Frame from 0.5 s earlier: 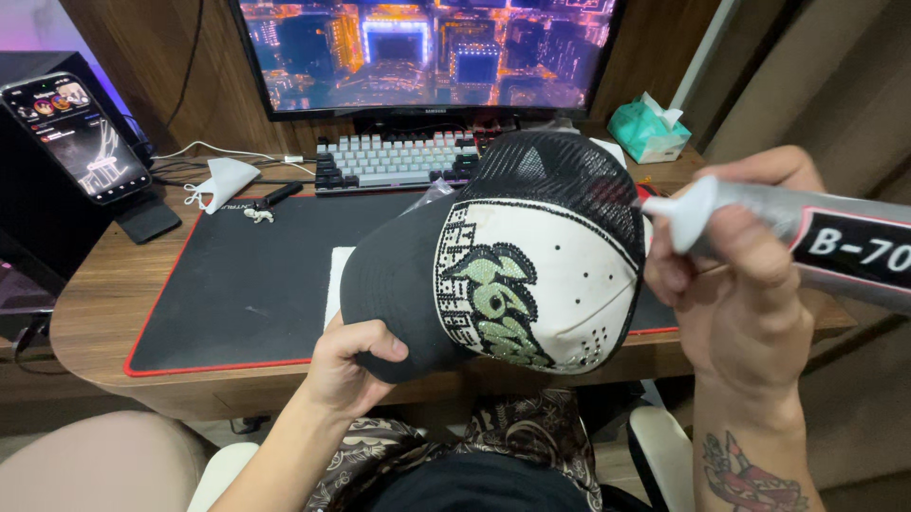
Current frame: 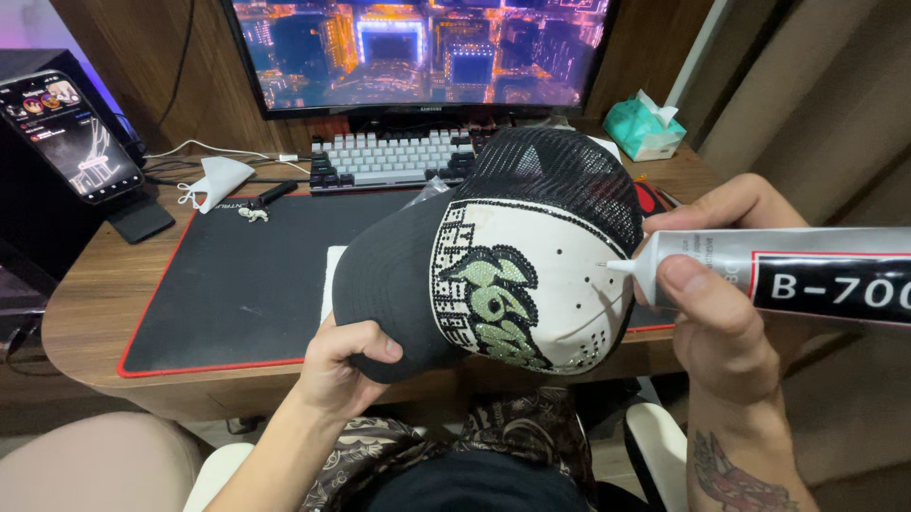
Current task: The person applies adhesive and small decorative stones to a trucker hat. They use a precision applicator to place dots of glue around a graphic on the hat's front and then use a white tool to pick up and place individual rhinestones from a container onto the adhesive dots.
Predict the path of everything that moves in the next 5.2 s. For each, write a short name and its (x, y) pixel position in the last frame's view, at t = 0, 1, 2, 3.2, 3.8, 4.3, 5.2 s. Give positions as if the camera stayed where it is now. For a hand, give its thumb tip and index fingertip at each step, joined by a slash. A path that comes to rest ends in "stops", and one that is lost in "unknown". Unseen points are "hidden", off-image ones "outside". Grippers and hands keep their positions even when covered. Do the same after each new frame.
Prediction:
black and white trucker hat: (492, 263) (486, 259) (486, 258) (485, 257) (486, 259) (482, 252) (236, 169)
B-7000 glue tube: (783, 273) (759, 280) (762, 278) (760, 280) (758, 280) (785, 248) (549, 195)
left hand: (391, 352)/(394, 313) (391, 350)/(393, 301) (390, 350)/(391, 310) (391, 349)/(398, 303) (393, 351)/(399, 305) (386, 340)/(391, 290) (209, 238)/(196, 201)
right hand: (678, 275)/(664, 233) (646, 274)/(643, 242) (651, 272)/(652, 240) (650, 277)/(649, 248) (643, 277)/(640, 247) (712, 232)/(691, 207) (552, 224)/(591, 134)

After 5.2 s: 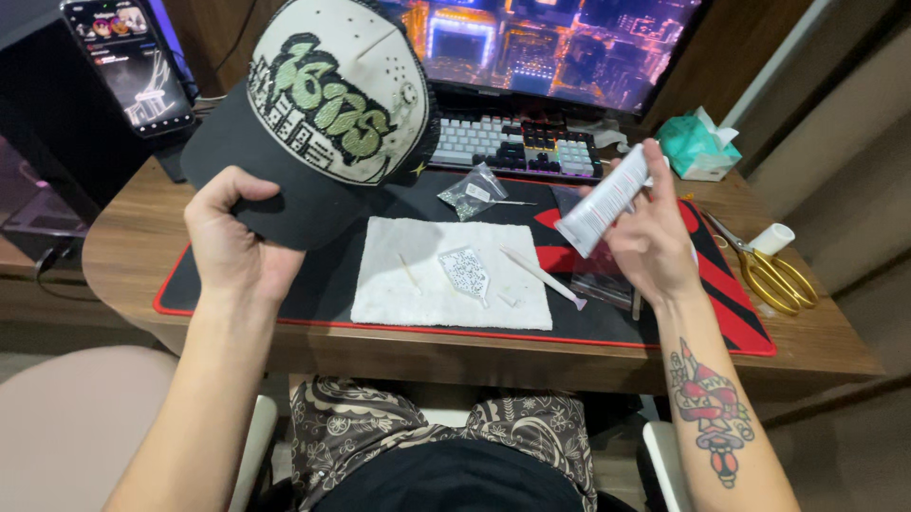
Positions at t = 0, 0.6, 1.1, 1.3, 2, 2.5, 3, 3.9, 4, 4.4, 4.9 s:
black and white trucker hat: (316, 121) (327, 124) (341, 124) (344, 125) (357, 129) (366, 134) (365, 134) (365, 134) (366, 135) (387, 153) (372, 148)
B-7000 glue tube: (605, 199) (575, 238) (596, 240) stops
white rhinestone picker pen: (544, 277) (544, 277) (537, 273) (541, 231) (525, 228) (517, 229) (514, 230) (517, 229) (522, 226) (574, 206) (584, 205)
left hand: (279, 187)/(271, 148) (289, 193)/(279, 159) (301, 198)/(297, 163) (304, 198)/(301, 164) (314, 202)/(310, 168) (325, 207)/(319, 176) (326, 206)/(320, 175) (325, 204)/(321, 173) (326, 205)/(321, 175) (345, 219)/(343, 191) (331, 212)/(326, 184)
right hand: (603, 229)/(659, 143) (549, 259)/(544, 222) (531, 271)/(516, 240) (548, 225)/(529, 210) (492, 249)/(491, 243) (488, 254)/(484, 255) (487, 255)/(484, 257) (488, 254)/(486, 255) (492, 250)/(489, 251) (550, 211)/(542, 215) (551, 210)/(546, 208)

